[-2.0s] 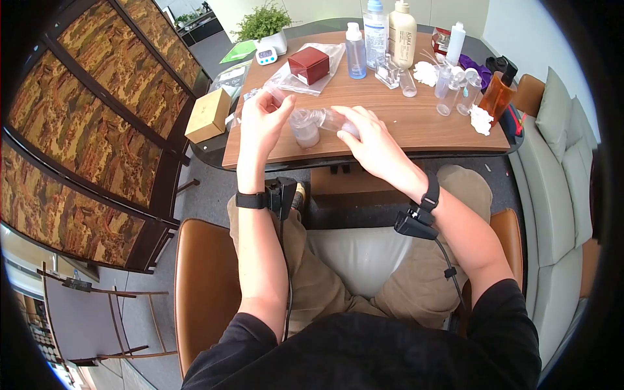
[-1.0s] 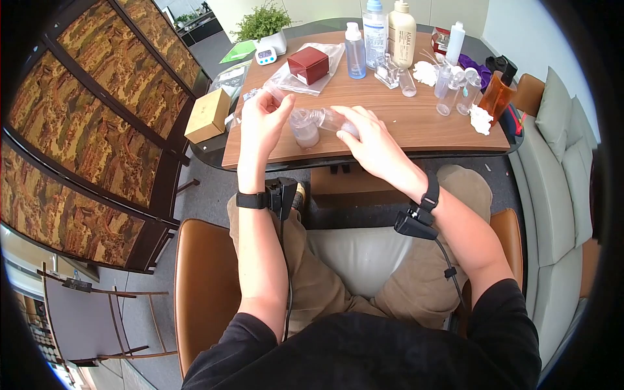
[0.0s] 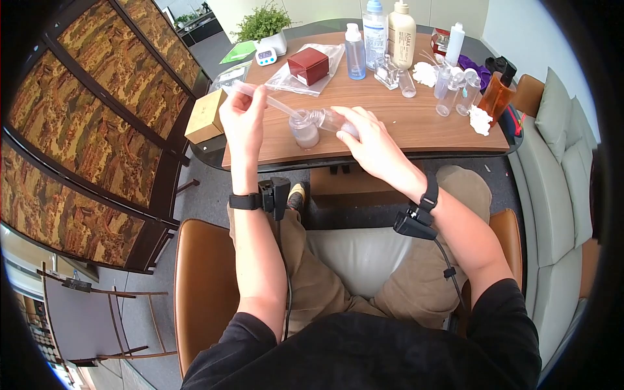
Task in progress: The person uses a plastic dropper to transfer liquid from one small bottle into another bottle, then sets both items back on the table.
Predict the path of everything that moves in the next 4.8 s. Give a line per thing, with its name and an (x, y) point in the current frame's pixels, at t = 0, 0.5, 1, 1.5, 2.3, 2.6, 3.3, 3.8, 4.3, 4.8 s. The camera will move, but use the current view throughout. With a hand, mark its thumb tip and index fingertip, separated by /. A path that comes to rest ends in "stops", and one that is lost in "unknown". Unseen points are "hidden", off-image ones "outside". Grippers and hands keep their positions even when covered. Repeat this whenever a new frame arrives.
clear plastic dropper: (269, 99) (273, 96) (274, 96) (255, 97) (289, 106) (288, 106) (288, 106) (264, 101) (277, 97) (276, 97)
left hand: (267, 89)/(267, 94) (265, 81)/(267, 84) (263, 81)/(266, 85) (242, 84)/(245, 89) (295, 96)/(290, 100) (295, 97)/(290, 101) (292, 97)/(289, 101) (257, 87)/(257, 90) (269, 83)/(270, 88) (268, 83)/(270, 90)

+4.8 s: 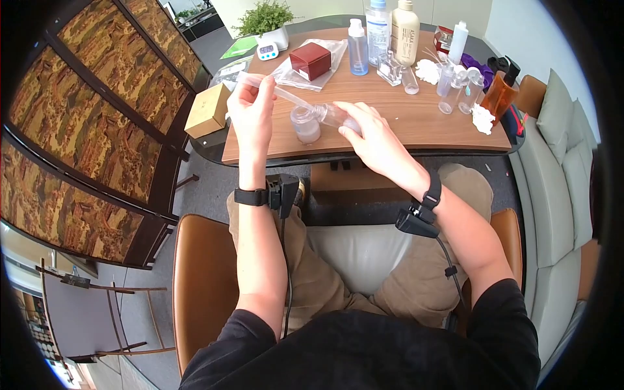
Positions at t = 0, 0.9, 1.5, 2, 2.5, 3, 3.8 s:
clear plastic dropper: (278, 91) (286, 98) (288, 101) (288, 101) (288, 102) (254, 94) (275, 90)
left hand: (270, 77)/(272, 84) (288, 88)/(286, 92) (296, 90)/(291, 94) (295, 91)/(292, 98) (296, 91)/(292, 97) (246, 78)/(248, 83) (267, 77)/(269, 83)

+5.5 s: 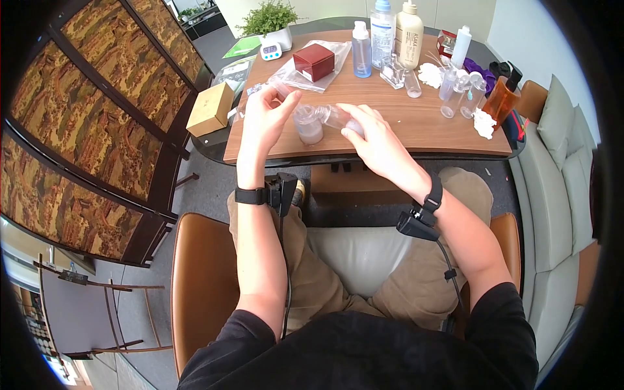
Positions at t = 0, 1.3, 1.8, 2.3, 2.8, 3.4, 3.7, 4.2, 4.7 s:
clear plastic dropper: (292, 102) (278, 91) (275, 91) (265, 93) (295, 103) (292, 103) (293, 103) (274, 94) (281, 90)
left hand: (300, 92)/(295, 99) (270, 77)/(271, 84) (266, 77)/(268, 83) (250, 77)/(254, 82) (304, 92)/(295, 99) (302, 93)/(293, 97) (302, 92)/(294, 96) (271, 79)/(271, 87) (271, 75)/(274, 83)

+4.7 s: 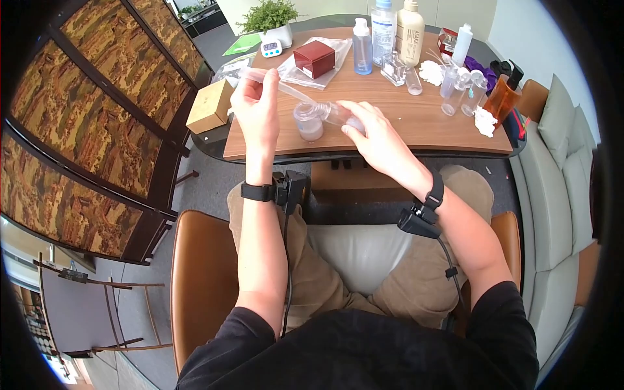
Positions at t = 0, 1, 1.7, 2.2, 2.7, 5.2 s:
clear plastic dropper: (282, 87) (286, 93) (293, 99) (292, 99) (290, 98) (283, 94)
left hand: (272, 71)/(274, 79) (289, 78)/(285, 88) (301, 86)/(297, 89) (300, 86)/(297, 89) (298, 86)/(295, 90) (278, 77)/(280, 82)

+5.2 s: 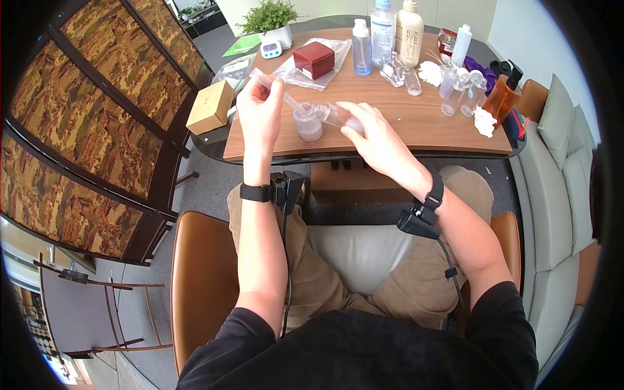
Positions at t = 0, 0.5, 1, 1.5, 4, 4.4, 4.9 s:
clear plastic dropper: (283, 95) (292, 100) (292, 100) (292, 100) (260, 87) (280, 89) (269, 89)
left hand: (278, 78)/(279, 83) (298, 89)/(295, 96) (300, 87)/(297, 92) (300, 86)/(297, 94) (245, 74)/(251, 79) (272, 74)/(274, 81) (256, 74)/(262, 79)

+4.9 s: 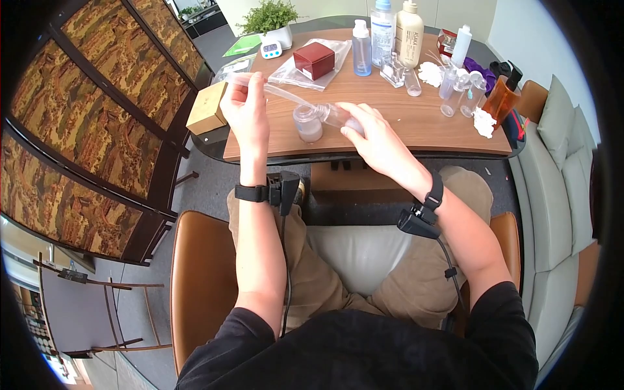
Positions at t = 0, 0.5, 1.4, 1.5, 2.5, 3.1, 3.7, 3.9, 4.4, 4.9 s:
clear plastic dropper: (269, 89) (268, 91) (294, 99) (293, 99) (294, 99) (295, 101) (294, 100) (294, 100) (294, 99) (263, 89)
left hand: (257, 74)/(262, 79) (257, 75)/(259, 81) (301, 88)/(294, 95) (302, 88)/(295, 97) (302, 89)/(295, 96) (303, 89)/(294, 97) (304, 89)/(294, 97) (304, 90)/(295, 98) (303, 89)/(294, 96) (259, 74)/(260, 80)

